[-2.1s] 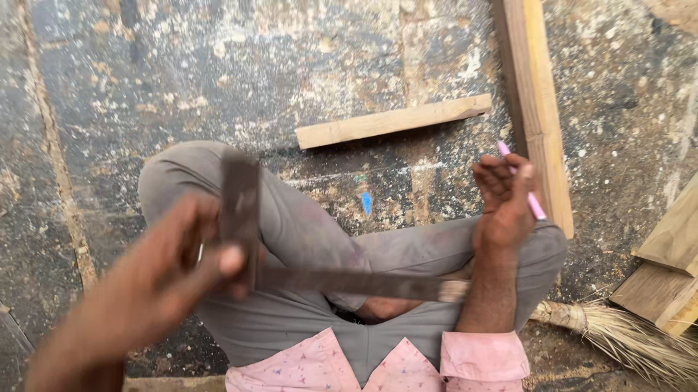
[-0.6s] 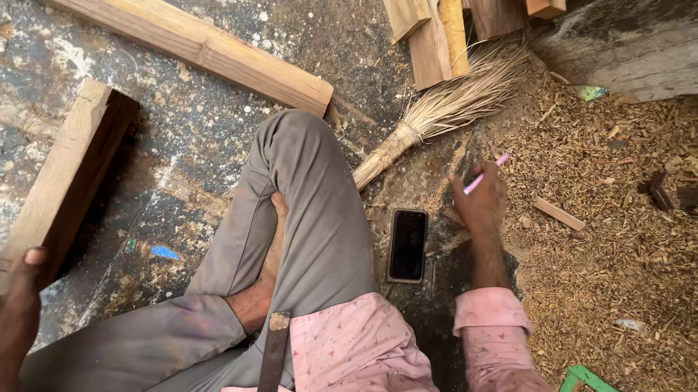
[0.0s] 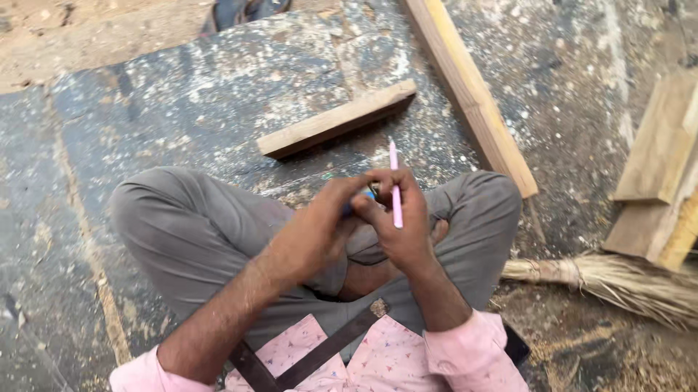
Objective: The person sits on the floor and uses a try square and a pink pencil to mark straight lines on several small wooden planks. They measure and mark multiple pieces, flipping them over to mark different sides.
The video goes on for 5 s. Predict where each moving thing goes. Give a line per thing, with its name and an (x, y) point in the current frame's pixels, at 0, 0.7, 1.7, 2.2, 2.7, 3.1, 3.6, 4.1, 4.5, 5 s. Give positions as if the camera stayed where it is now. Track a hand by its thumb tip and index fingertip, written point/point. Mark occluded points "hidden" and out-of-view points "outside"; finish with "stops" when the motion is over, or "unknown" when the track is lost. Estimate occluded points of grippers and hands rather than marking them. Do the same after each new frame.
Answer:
pink pencil: (395, 184) (341, 156) (410, 50) (417, 59) (419, 64) (417, 63) stops
blue and white tape measure: (365, 198) (316, 162) (314, 110) (323, 117) stops
two-tone plank with pencil marks: (338, 121) (338, 121) (323, 106) (323, 120) (321, 119) (321, 116) (321, 113) (320, 109) (319, 106) (318, 101)
left hand: (364, 221)/(368, 174) (301, 173)/(299, 155) (246, 134)/(241, 144) (253, 148)/(247, 164) stops
right hand: (355, 203)/(376, 187) (330, 170)/(333, 162) (383, 84)/(397, 64) (392, 80)/(412, 73) (395, 83)/(404, 75) stops

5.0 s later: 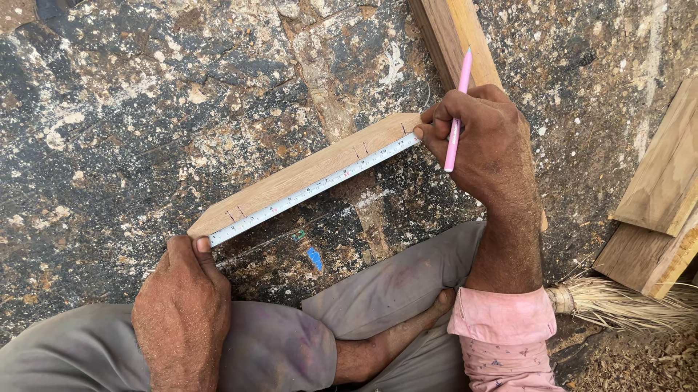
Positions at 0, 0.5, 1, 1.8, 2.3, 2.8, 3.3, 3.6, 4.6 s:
pink pencil: (458, 110) (465, 105) (452, 225) (396, 311) (382, 285) (585, 262) outside (671, 279) (356, 254)
blue and white tape measure: (312, 189) (314, 184) (302, 242) (358, 286) (314, 286) hidden hidden hidden hidden
two-tone plank with pencil marks: (305, 177) (309, 181) (338, 234) (338, 234) (338, 234) (316, 174) (313, 164) stops
short pale wooden plank: (661, 161) (661, 161) (661, 161) (661, 161) (661, 161) (661, 161) outside outside (349, 279)
left hand: (199, 240)/(192, 263) (200, 232)/(192, 251) (187, 250)/(194, 250) (352, 287)/(343, 239) (327, 286)/(317, 256) (250, 237)/(213, 188) (235, 227)/(200, 188) (231, 229)/(194, 187) (216, 230)/(183, 189)
right hand: (419, 132)/(444, 135) (425, 124)/(448, 130) (405, 241)/(430, 236) (373, 354)/(369, 293) (360, 304)/(355, 272) (565, 249)/(578, 240) (662, 179)/outside (633, 251)/(673, 255) (303, 255)/(340, 245)

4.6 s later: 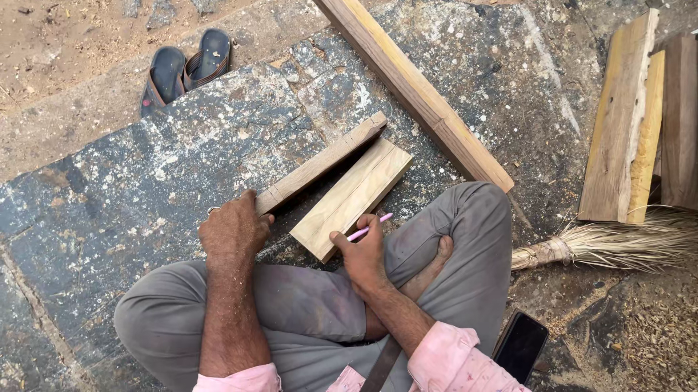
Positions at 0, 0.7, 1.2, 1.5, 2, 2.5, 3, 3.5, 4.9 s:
pink pencil: (369, 228) (390, 218) (393, 134) (372, 139) (359, 141) (393, 130) (454, 157) (452, 151) (431, 146)
two-tone plank with pencil marks: (321, 166) (318, 165) (313, 162) (308, 162) (307, 165) (317, 168) (359, 207) (366, 207) (353, 194)
short pale wooden plank: (352, 198) (342, 219) stops
left hand: (273, 222)/(252, 203) (268, 213)/(246, 203) (257, 202)/(236, 190) (252, 203)/(231, 189) (241, 204)/(231, 189) (267, 220)/(242, 202) (299, 261)/(300, 263) (322, 261)/(320, 262) (288, 215)/(283, 221)
right hand: (332, 236)/(356, 225) (353, 224)/(392, 191) (369, 150)/(381, 139) (344, 155)/(351, 139) (351, 151)/(344, 146) (368, 131)/(379, 117) (423, 161)/(432, 153) (421, 150)/(430, 145) (414, 151)/(418, 139)

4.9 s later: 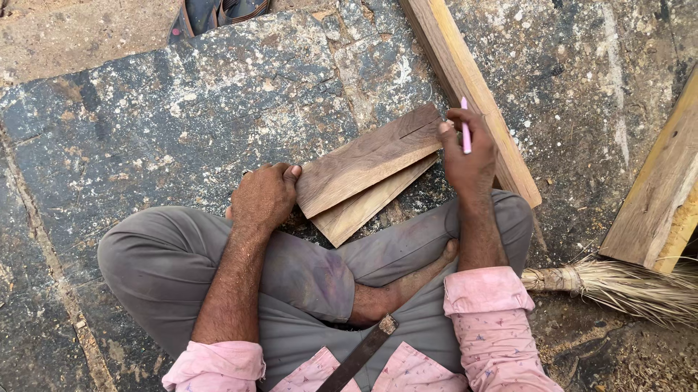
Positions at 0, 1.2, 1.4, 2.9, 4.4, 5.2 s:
pink pencil: (466, 125) (431, 127) (422, 122) (452, 115) (492, 115) (485, 131)
two-tone plank with pencil marks: (369, 160) (366, 161) (365, 161) (370, 163) (365, 129) (372, 167)
left hand: (296, 168)/(290, 173) (298, 166)/(293, 174) (298, 167)/(293, 175) (300, 176)/(292, 183) (297, 161)/(273, 144) (295, 171)/(286, 174)
right hand: (445, 126)/(453, 115) (414, 127)/(423, 127) (415, 124)/(417, 125) (431, 98)/(451, 110) (463, 105)/(478, 116) (459, 124)/(470, 119)

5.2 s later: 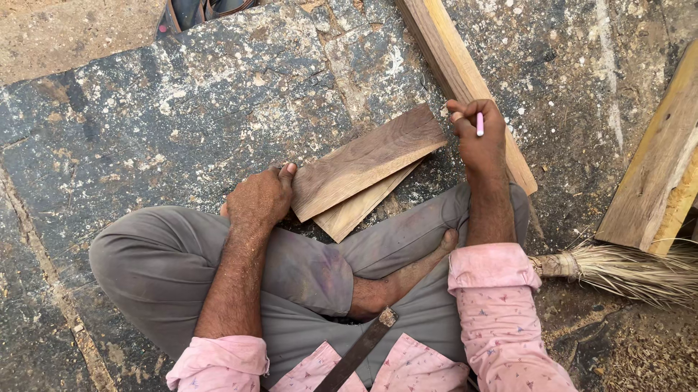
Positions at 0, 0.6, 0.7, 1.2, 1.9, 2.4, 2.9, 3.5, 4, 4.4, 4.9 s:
pink pencil: (480, 123) (474, 143) (473, 143) (469, 139) (431, 139) (449, 138) (472, 135) (486, 138) (484, 135) (485, 132) (489, 129)
blue and white tape measure: (267, 174) (276, 178) (277, 177) hidden hidden hidden hidden (269, 189) (268, 184) (262, 170) (273, 176)
two-tone plank with pencil marks: (366, 162) (369, 149) (369, 148) (368, 157) (363, 162) (365, 159) (358, 154) (360, 141) (361, 142) (360, 135) (372, 140)
left hand: (289, 168)/(280, 171) (317, 189)/(282, 168) (317, 188)/(283, 168) (307, 167)/(284, 169) (300, 174)/(284, 177) (305, 176)/(284, 173) (272, 142)/(275, 158) (251, 135)/(277, 170) (256, 133)/(276, 152) (295, 161)/(275, 122) (307, 188)/(285, 167)
right hand: (454, 116)/(465, 111) (450, 137)/(464, 132) (450, 139)/(463, 130) (449, 135)/(454, 127) (415, 128)/(408, 122) (433, 135)/(441, 125) (446, 127)/(456, 124) (454, 111)/(470, 132) (454, 121)/(467, 127) (459, 124)/(473, 122) (463, 123)/(476, 119)

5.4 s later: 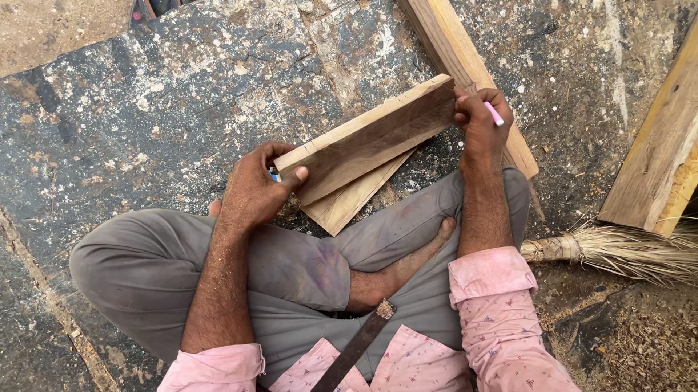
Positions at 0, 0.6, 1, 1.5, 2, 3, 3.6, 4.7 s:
pink pencil: (491, 111) (438, 118) (475, 113) (474, 102) (465, 97) (477, 98) (468, 99) (381, 151)
blue and white tape measure: (274, 175) (274, 171) (275, 168) (321, 209) (378, 231) hidden hidden (280, 162)
two-tone plank with pencil marks: (369, 138) (362, 140) (369, 130) (393, 141) (418, 148) (418, 150) (368, 138) (375, 137)
left hand: (305, 171)/(292, 153) (304, 169)/(288, 155) (307, 168)/(290, 145) (366, 217)/(333, 190) (431, 262)/(388, 215) (420, 261)/(392, 225) (294, 137)/(280, 145) (307, 142)/(291, 144)
right hand: (466, 101)/(472, 100) (419, 110)/(411, 107) (452, 101)/(461, 95) (452, 94)/(459, 81) (446, 79)/(447, 76) (460, 77)/(459, 68) (461, 88)/(465, 72) (360, 156)/(358, 148)

